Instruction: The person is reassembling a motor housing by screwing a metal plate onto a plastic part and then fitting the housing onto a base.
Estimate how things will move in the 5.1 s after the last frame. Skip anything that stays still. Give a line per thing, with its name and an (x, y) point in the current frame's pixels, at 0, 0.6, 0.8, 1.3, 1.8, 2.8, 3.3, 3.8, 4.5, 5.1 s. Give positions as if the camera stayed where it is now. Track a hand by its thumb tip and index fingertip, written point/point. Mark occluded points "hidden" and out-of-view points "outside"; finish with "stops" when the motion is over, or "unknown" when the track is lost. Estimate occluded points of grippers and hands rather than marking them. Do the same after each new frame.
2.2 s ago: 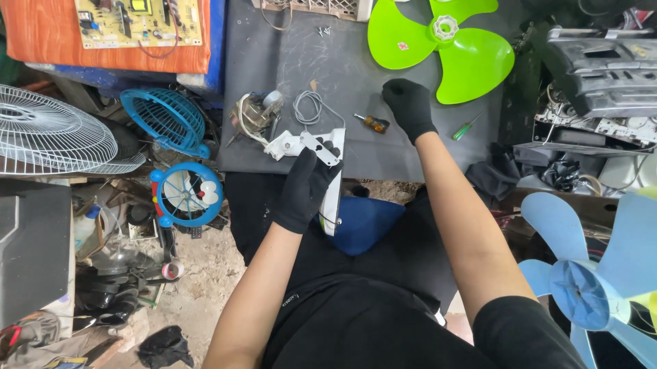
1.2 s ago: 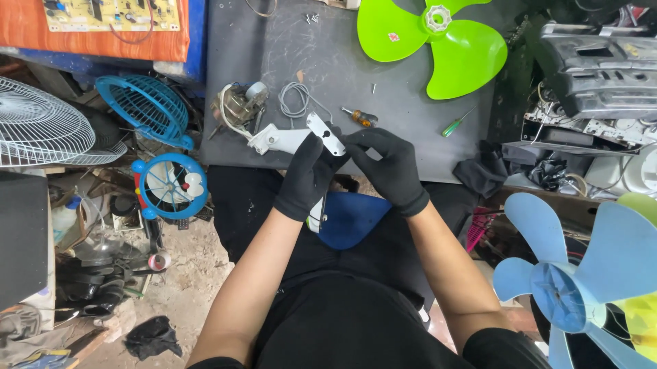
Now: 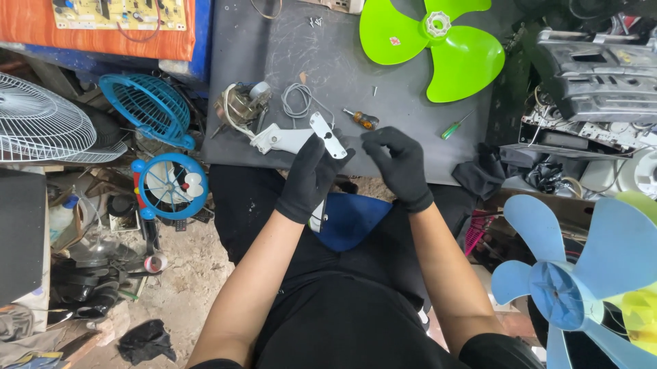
flat metal mounting plate: (327, 135) (313, 135) (310, 132) (314, 133) (315, 135) (322, 135) (323, 136) (324, 134) (327, 139) (334, 144)
small silver screw: (375, 90) (360, 107) (355, 113) (341, 130) hidden hidden hidden hidden hidden hidden
left hand: (320, 140)/(330, 128) (303, 140)/(315, 126) (300, 137)/(314, 123) (305, 137)/(316, 122) (314, 137)/(327, 126) (316, 138)/(326, 122) (321, 138)/(323, 125) (330, 146)/(329, 124) (304, 127)/(316, 133) (313, 129)/(312, 151)
right hand: (364, 141)/(363, 139) (376, 84)/(380, 80) (377, 89)/(380, 87) (342, 131)/(351, 122) (332, 149)/(332, 145) (350, 143)/(345, 149) (340, 145)/(342, 148) (343, 144)/(342, 145) (343, 143)/(348, 138) (351, 147)/(355, 140)

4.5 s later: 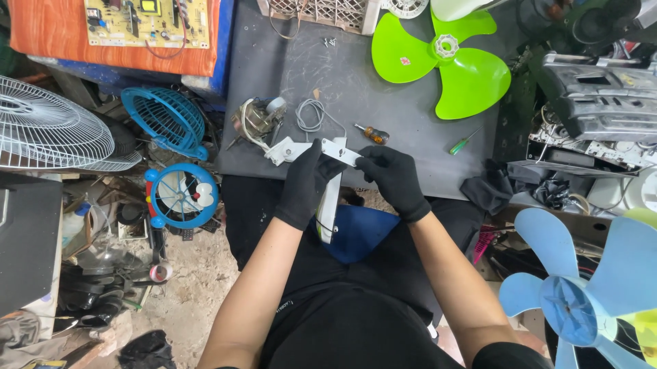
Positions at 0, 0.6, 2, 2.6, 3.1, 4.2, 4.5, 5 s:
flat metal mounting plate: (341, 153) (347, 157) (350, 161) (360, 153) (363, 149) (367, 153) stops
left hand: (319, 141)/(330, 146) (327, 143)/(325, 163) (338, 154)/(333, 157) (346, 145)/(344, 147) (354, 144)/(349, 144) (357, 156)/(355, 148) stops
right hand: (356, 156)/(361, 152) (363, 160)/(367, 154) (365, 161)/(364, 154) (377, 154)/(374, 147) (377, 149)/(373, 140) (373, 145)/(372, 142) (375, 146)/(374, 140) (375, 150)/(376, 151)

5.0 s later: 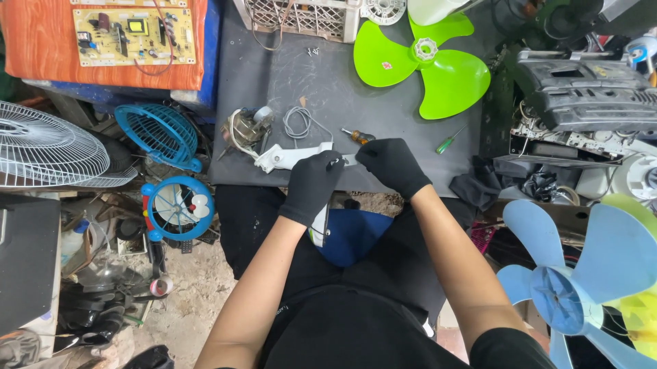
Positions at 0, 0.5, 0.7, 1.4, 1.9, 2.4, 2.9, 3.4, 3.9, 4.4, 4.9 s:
flat metal mounting plate: (349, 160) (336, 137) (331, 123) (304, 71) (304, 64) (304, 54) stops
white plastic fan base with neck: (320, 217) (320, 217) (320, 217) (320, 217) (320, 217) (320, 217) (320, 217) (320, 217) (328, 176) (323, 175) (329, 154)
black plastic base cover: hidden hidden hidden hidden hidden hidden hidden hidden (333, 190) (331, 175) (338, 161)
stubby orange and black screwdriver: (359, 136) (359, 136) (359, 136) (359, 136) (359, 136) (359, 136) (359, 136) (359, 136) (359, 136) (369, 135) (374, 127)
left hand: (340, 160)/(338, 156) (324, 137)/(323, 131) (321, 120)/(320, 114) (289, 61)/(289, 67) (289, 51)/(291, 58) (293, 37)/(291, 49) (292, 38)/(290, 44) (279, 54)/(280, 65) (316, 140)/(314, 144) (334, 211)/(323, 178) (341, 170)/(295, 143)
right hand: (359, 153)/(361, 155) (351, 132)/(351, 133) (349, 119)/(348, 121) (320, 68)/(321, 70) (316, 66)/(319, 66) (310, 61)/(313, 66) (305, 59)/(308, 65) (372, 100)/(371, 97) (383, 142)/(391, 131) (363, 138)/(373, 132) (374, 136)/(381, 119)

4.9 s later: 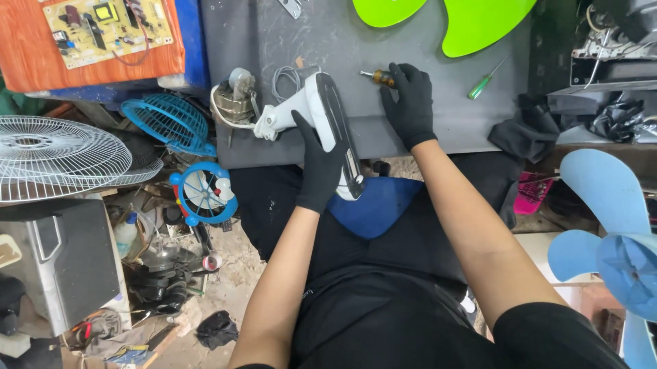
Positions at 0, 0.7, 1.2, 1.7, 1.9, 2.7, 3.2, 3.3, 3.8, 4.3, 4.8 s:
white plastic fan base with neck: (323, 123) (327, 102) (329, 102) (330, 101) (331, 99) (343, 122) (341, 123) (341, 126) (338, 130) (327, 103) (327, 105)
black plastic base cover: (340, 128) (344, 107) (342, 106) (342, 108) (346, 106) (354, 122) (351, 115) (350, 120) (355, 139) (342, 102) (345, 101)
coiled grey cord: (286, 82) (276, 66) stops
left hand: (344, 138)/(288, 115) (336, 136)/(298, 108) (354, 142)/(318, 111) (318, 118)/(303, 77) (311, 110)/(301, 62) (327, 98)/(313, 111) (326, 98)/(310, 105) (329, 102)/(310, 112) (328, 108)/(309, 102) (319, 108)/(292, 63) (319, 103)/(295, 71)
right hand: (385, 89)/(391, 66) (390, 120)/(390, 106) (369, 154)/(366, 151) (367, 157)/(369, 162) (383, 134)/(382, 133) (350, 148)/(371, 114) (340, 139)/(352, 96) (338, 130)/(342, 91) (337, 96)/(328, 68) (357, 134)/(348, 120) (371, 171)/(376, 133)

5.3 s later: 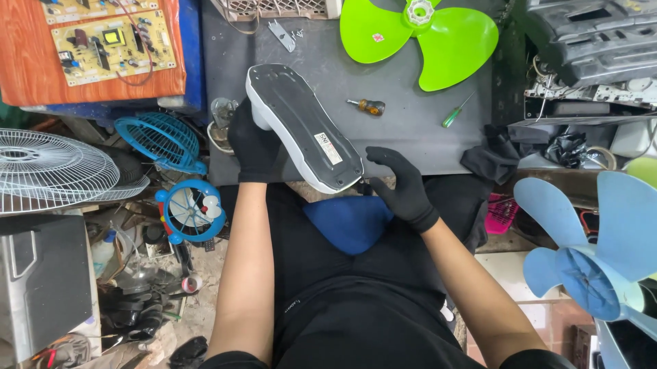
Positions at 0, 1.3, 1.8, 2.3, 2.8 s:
white plastic fan base with neck: (287, 138) (333, 125) stops
black plastic base cover: (306, 127) hidden (352, 127) (355, 108) (362, 109)
metal fan motor: (222, 127) (240, 127) stops
left hand: (274, 107)/(254, 94) (309, 123)/(300, 116) (310, 122)/(300, 114) (315, 118)/(300, 113) (312, 123)/(300, 118)
right hand: (367, 177)/(370, 152) (366, 185)/(358, 155) (378, 173)/(371, 152) (382, 145)/(380, 143) (389, 140)/(391, 141)

